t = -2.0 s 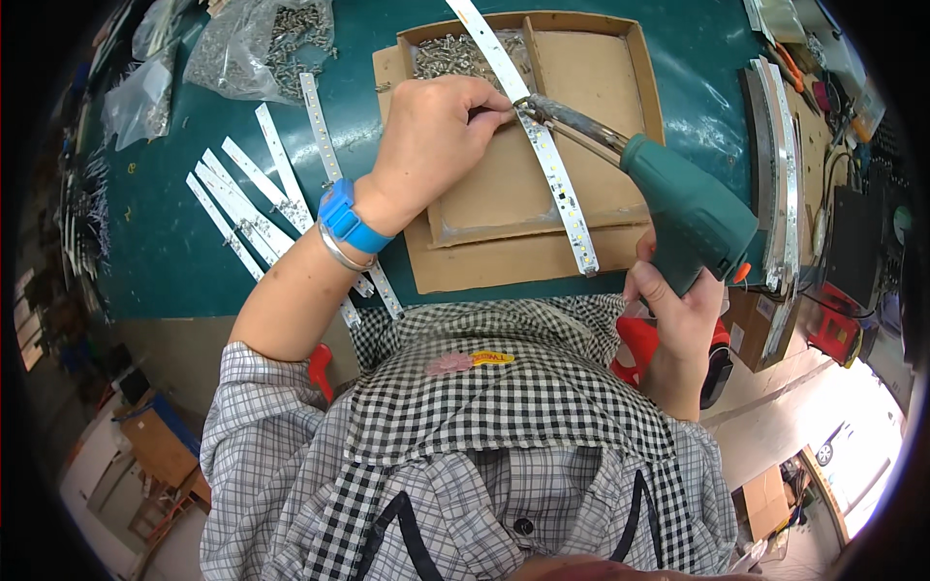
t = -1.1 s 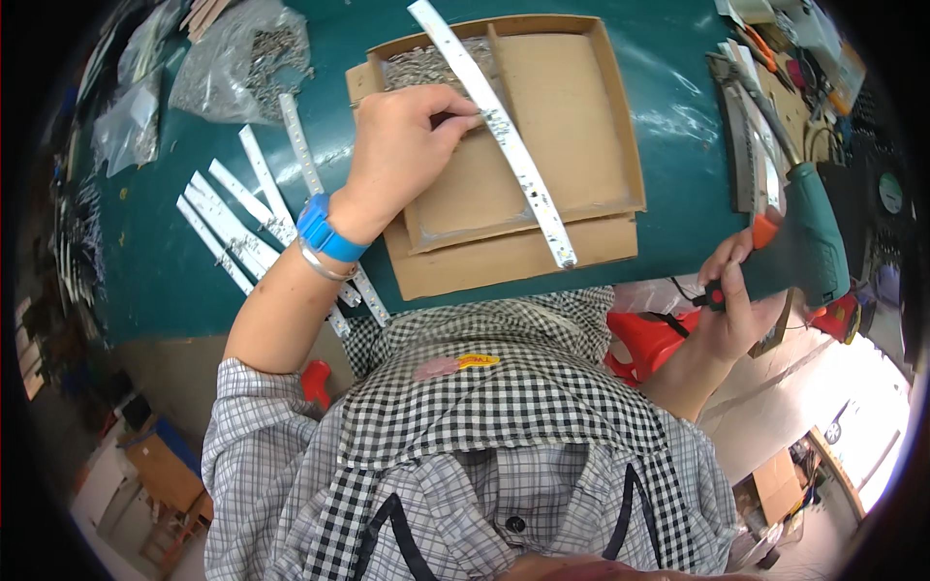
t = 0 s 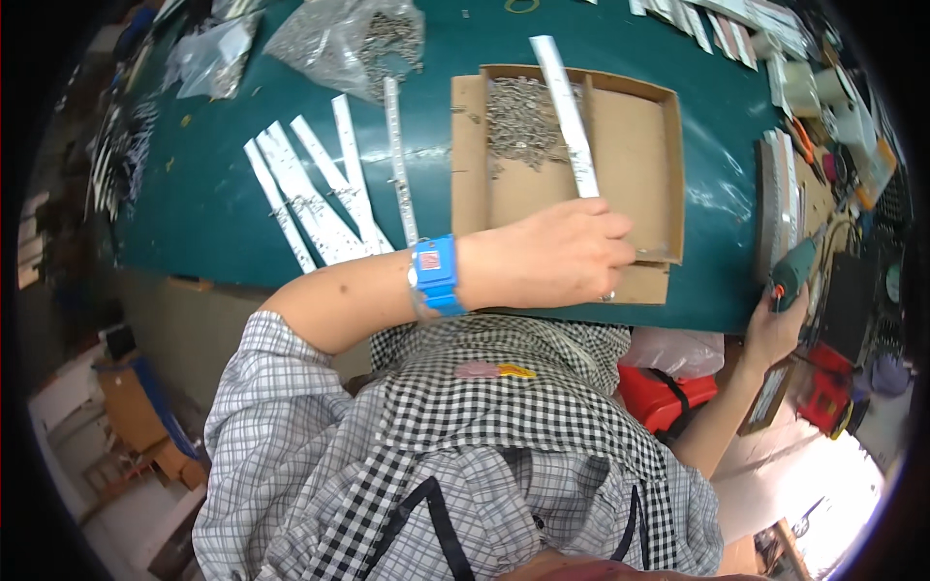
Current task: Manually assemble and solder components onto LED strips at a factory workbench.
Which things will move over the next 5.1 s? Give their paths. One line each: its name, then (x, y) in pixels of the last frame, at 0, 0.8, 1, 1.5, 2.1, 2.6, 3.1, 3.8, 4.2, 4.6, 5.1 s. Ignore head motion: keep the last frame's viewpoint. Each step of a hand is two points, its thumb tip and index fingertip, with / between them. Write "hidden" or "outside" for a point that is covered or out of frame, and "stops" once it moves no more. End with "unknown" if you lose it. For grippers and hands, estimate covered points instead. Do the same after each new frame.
green soldering gun: (792, 270) (752, 265) (719, 258) (707, 257) (708, 264) (735, 264) (748, 262) (732, 250) (721, 237) (727, 239) (728, 243)
white LED strip: (578, 157) (419, 172) (422, 180) (460, 157) stops
white LED strip: (789, 203) (602, 178) (576, 182) (588, 174) stops
small metal component: hidden hidden hidden hidden hidden (542, 166) (620, 254) (600, 242) (570, 159) stops
left hand: (593, 286)/(595, 276) (423, 297)/(437, 288) (419, 291)/(444, 285) (496, 120)/(506, 110) (492, 162)/(491, 156) (526, 172)/(528, 166) (617, 257)/(620, 243) (579, 237)/(592, 224) (559, 156)/(562, 146) stops
right hand: (776, 288)/(804, 277) (658, 294)/(714, 255) (621, 281)/(680, 242) (613, 270)/(666, 241) (628, 275)/(666, 258) (648, 278)/(702, 245) (628, 286)/(697, 229) (623, 275)/(683, 221) (640, 264)/(677, 232) (643, 269)/(681, 239) (640, 275)/(687, 229)

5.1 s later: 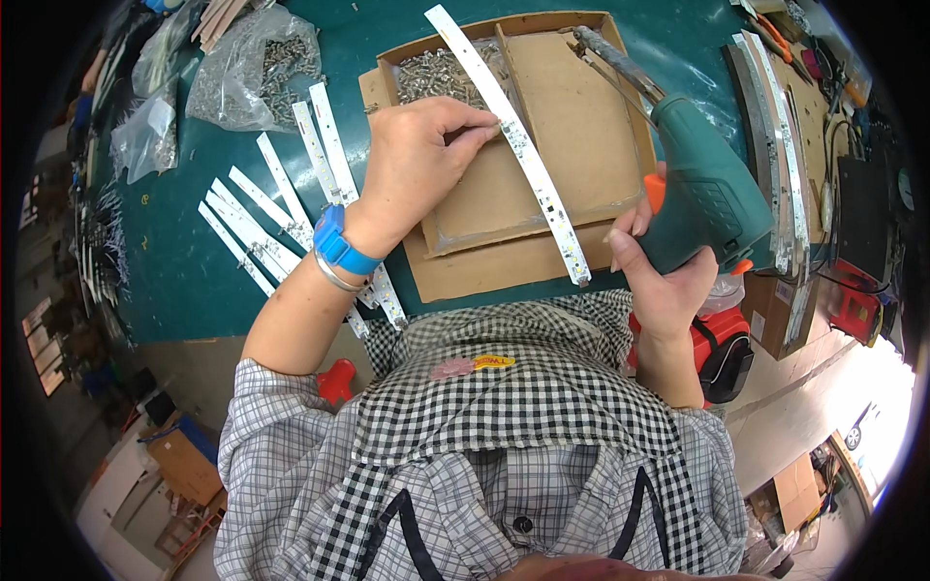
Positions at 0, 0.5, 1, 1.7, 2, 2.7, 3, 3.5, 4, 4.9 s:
green soldering gun: (708, 174) (705, 190) (672, 205) (675, 203) (740, 206) (817, 215) (823, 216) (826, 172) (794, 198) (654, 196)
white LED strip: (522, 144) (522, 144) (522, 144) (522, 144) (522, 144) (522, 144) (522, 144) (522, 144) (504, 141) (338, 202)
white LED strip: hidden hidden hidden hidden hidden (784, 132) (788, 142) (787, 147) (682, 97) (519, 149)
left hand: (484, 129)/(488, 116) (488, 131)/(492, 120) (487, 129)/(487, 117) (488, 129)/(488, 120) (488, 128)/(486, 118) (476, 129)/(474, 119) (471, 130)/(469, 120) (470, 139)/(472, 116) (550, 290)/(577, 263) (389, 319)/(410, 299)
right hand: (610, 234)/(655, 168) (622, 254)/(657, 188) (617, 277)/(639, 233) (618, 284)/(638, 236) (669, 278)/(688, 207) (781, 230)/(816, 223) (785, 222)/(825, 220) (805, 199)/(835, 188) (693, 233)/(739, 190) (587, 239)/(609, 225)

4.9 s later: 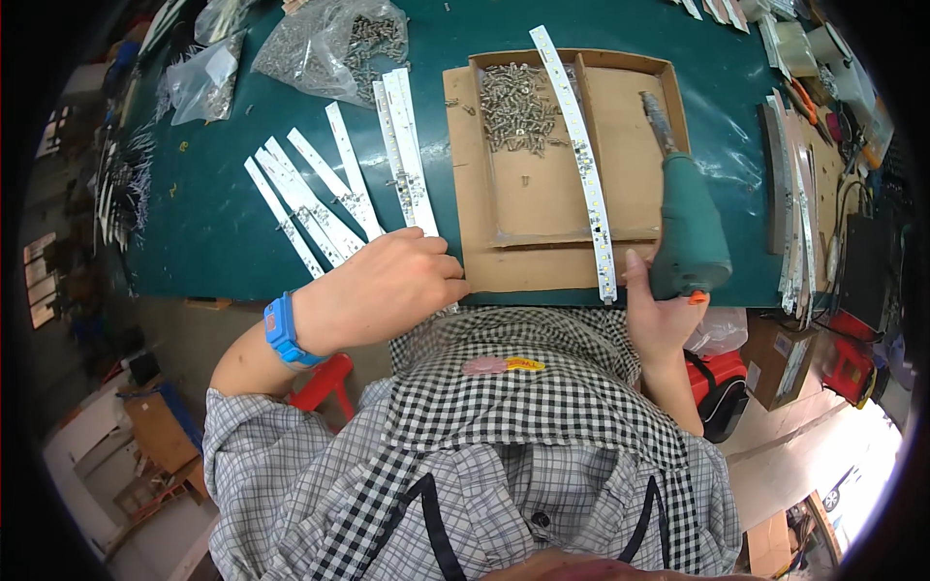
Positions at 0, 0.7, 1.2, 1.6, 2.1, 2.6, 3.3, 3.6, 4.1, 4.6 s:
green soldering gun: (689, 225) (729, 239) (733, 224) (737, 228) (727, 216) (716, 210) (678, 202) (688, 201) (748, 241) (711, 237)
small metal component: hidden hidden (604, 241) (616, 258) (613, 240) (566, 164) (571, 146) stops
left hand: (434, 302)/(457, 286) (521, 183)/(524, 173) (605, 242)/(593, 219) (611, 268)/(609, 244) (598, 246)/(601, 237) (553, 171)/(554, 163) (555, 146)/(561, 134) (557, 148)/(563, 138) stops
right hand: (626, 257)/(647, 246) (659, 263)/(686, 241) (619, 269)/(676, 200) (613, 266)/(681, 194) (626, 245)/(644, 232) (632, 241)/(650, 229) (608, 242)/(633, 217) (615, 239)/(641, 205) (678, 300)/(710, 244) (656, 304)/(679, 259)

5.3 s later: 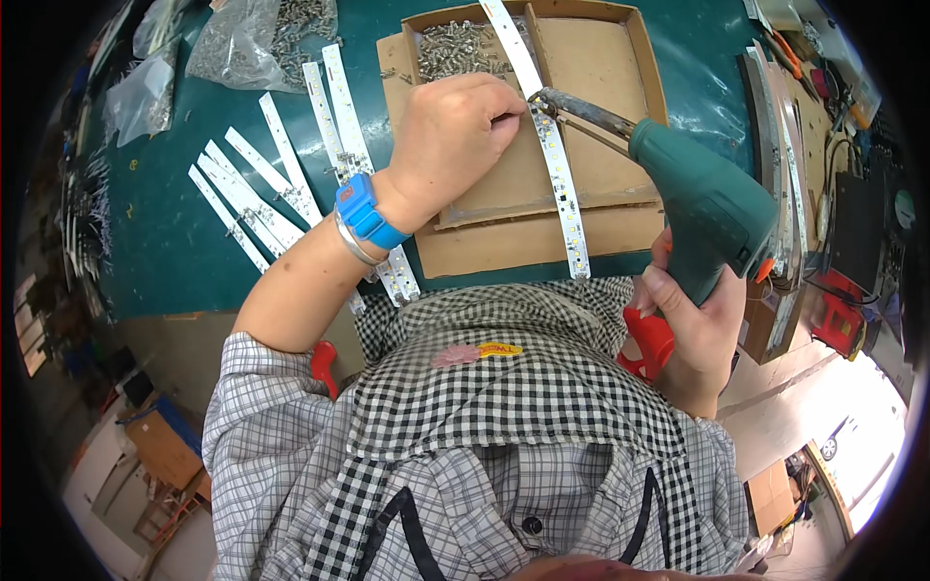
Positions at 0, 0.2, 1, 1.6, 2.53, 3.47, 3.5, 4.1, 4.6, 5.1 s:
green soldering gun: (702, 189) (699, 188) (832, 219) (845, 247) (678, 183) (724, 199) (725, 197) (741, 187) (705, 133) (630, 92)
white LED strip: (548, 131) (548, 131) (548, 131) (548, 131) (366, 161) (377, 147) stops
white LED strip: hidden hidden (787, 153) (789, 148) (543, 123) stops
small metal component: hidden hidden hidden hidden hidden hidden hidden (520, 128) (565, 165) (543, 170)
left hand: (508, 111)/(518, 103) (508, 111)/(518, 103) (506, 108)/(512, 100) (536, 225)/(565, 209) (408, 302)/(406, 295) (500, 106)/(503, 96) (498, 106)/(502, 97) (510, 124)/(521, 120) (550, 173)/(555, 152) (526, 173)/(528, 158)
right hand: (647, 274)/(666, 227) (645, 278)/(665, 225) (788, 226)/(823, 225) (798, 226)/(819, 236) (592, 224)/(630, 190) (628, 228)/(671, 195) (632, 226)/(676, 194) (644, 222)/(679, 196) (606, 186)/(632, 164) (566, 180)/(597, 129)

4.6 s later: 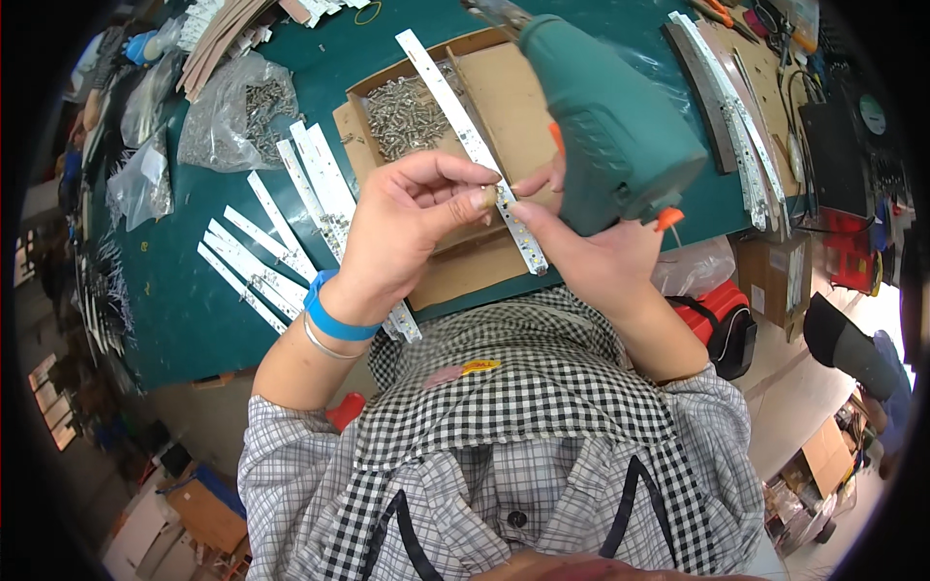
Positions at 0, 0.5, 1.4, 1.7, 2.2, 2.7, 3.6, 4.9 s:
green soldering gun: (607, 116) (536, 104) (570, 104) (579, 91) (617, 100) (633, 121) (656, 147) (664, 185)
small metal component: (497, 186) (480, 195) (494, 199) (497, 197) (455, 129) (455, 130) (463, 134) (468, 133)
left hand: (484, 196)/(487, 177) (467, 201)/(467, 187) (487, 208)/(486, 196) (490, 210)/(485, 189) (442, 136)/(443, 130) (441, 133)/(444, 129) (453, 135)/(453, 126) (453, 137)/(454, 131)
right hand: (530, 194)/(547, 168) (502, 198)/(514, 146) (502, 197)/(520, 171) (503, 191)/(524, 176) (546, 186)/(567, 145) (563, 209)/(588, 162) (589, 229)/(614, 164) (613, 258)/(635, 192)

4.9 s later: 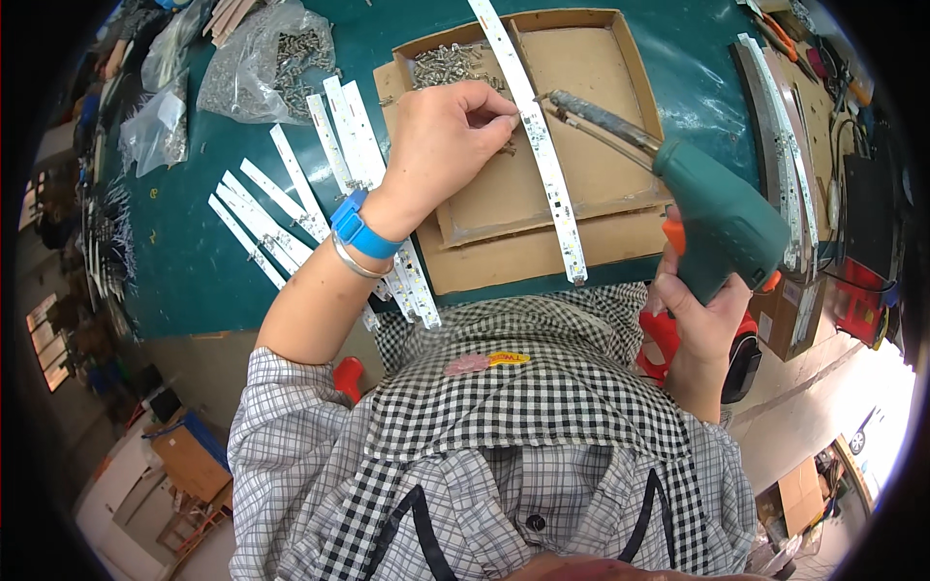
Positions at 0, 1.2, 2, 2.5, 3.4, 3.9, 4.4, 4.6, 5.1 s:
green soldering gun: (718, 211) (703, 187) (693, 188) (760, 194) (729, 200) (708, 198) (694, 191) (692, 191) (778, 202)
right hand: (654, 275)/(686, 211) (650, 269)/(671, 209) (641, 265)/(658, 222) (690, 262)/(708, 191) (669, 269)/(691, 202) (655, 270)/(672, 205) (639, 268)/(656, 216) (636, 267)/(653, 218) (708, 265)/(726, 197)

